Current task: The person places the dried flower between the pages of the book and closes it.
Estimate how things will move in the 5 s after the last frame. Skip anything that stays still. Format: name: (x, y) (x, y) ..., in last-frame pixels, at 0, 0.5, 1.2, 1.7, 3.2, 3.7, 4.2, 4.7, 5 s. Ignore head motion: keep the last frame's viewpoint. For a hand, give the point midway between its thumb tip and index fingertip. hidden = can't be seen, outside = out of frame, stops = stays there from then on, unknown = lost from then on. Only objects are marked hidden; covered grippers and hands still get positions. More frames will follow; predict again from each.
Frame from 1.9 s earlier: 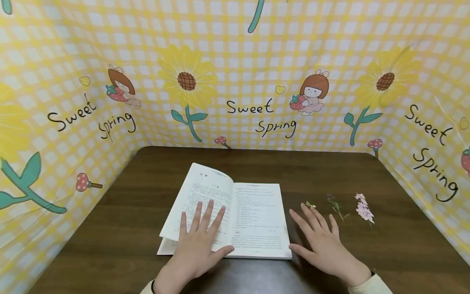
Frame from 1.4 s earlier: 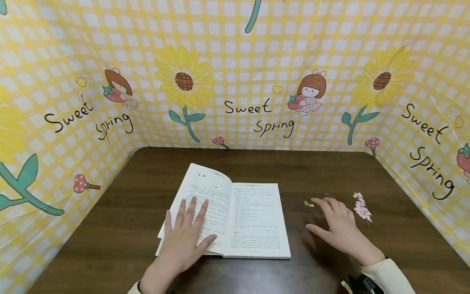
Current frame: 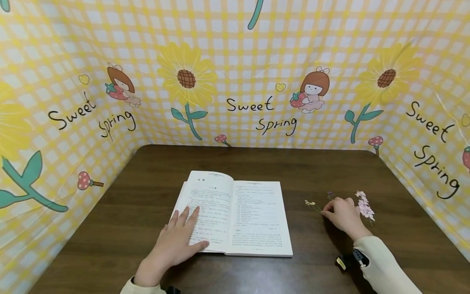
small yellow dried flower: (312, 205) (310, 208) (310, 206) (308, 194) (269, 192) (251, 193) (243, 196) stops
left hand: (197, 223) (197, 224) (197, 225) (197, 226) (198, 229) (201, 232) (203, 231) (190, 221) (178, 218)
right hand: (313, 213) (313, 213) (313, 212) (310, 203) (266, 206) (248, 206) (240, 209) stops

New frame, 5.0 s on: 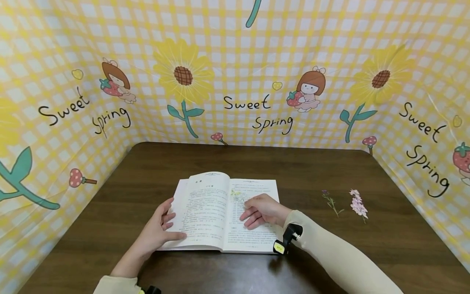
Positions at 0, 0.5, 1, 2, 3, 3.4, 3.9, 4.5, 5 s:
left hand: (174, 216) (177, 220) (174, 220) (169, 220) (178, 219) (196, 213) (239, 229) (255, 240) (254, 239)
right hand: (235, 207) (234, 207) (234, 207) (252, 201) (294, 208) (297, 220) (301, 225) (326, 220) (338, 212)

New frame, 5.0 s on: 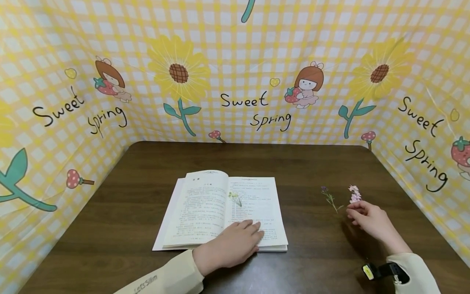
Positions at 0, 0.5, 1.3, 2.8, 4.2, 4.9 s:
left hand: (253, 237) (252, 210) (205, 194) (170, 218) stops

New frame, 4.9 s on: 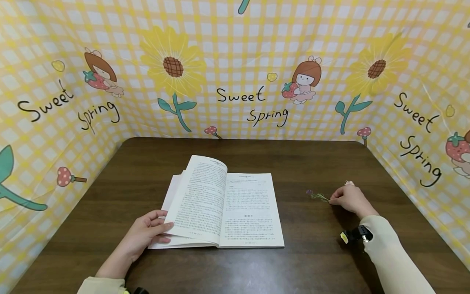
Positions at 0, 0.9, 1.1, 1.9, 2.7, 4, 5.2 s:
purple dried flower with green stem: (318, 196) (322, 186) (322, 182) (298, 183) (262, 191) (242, 201) (243, 201)
right hand: (321, 202) (321, 196) (319, 193) (292, 195) (257, 201) (240, 204) (269, 208)

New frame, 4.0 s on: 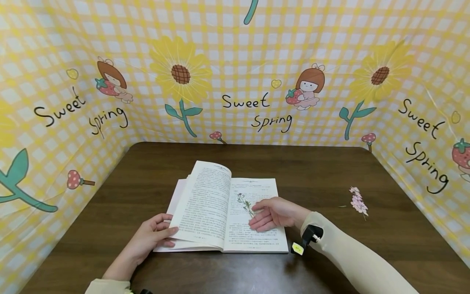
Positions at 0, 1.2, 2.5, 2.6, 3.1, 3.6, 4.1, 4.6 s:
left hand: (171, 222) (178, 219) (218, 222) (225, 226) (233, 242) (230, 234) (224, 211) (198, 211)
right hand: (244, 208) (273, 213) (312, 208) (314, 208) (328, 210) (344, 210) (361, 204) (358, 215)

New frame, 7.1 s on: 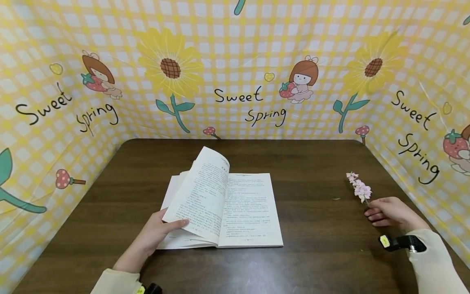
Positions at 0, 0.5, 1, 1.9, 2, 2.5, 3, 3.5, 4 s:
pink dried flower sprig: (360, 189) (349, 186) (324, 184) (284, 190) (280, 190) (258, 192) (246, 194) (242, 202) (242, 203)
right hand: (356, 207) (344, 205) (321, 202) (286, 208) (282, 209) (263, 213) (248, 216) stops

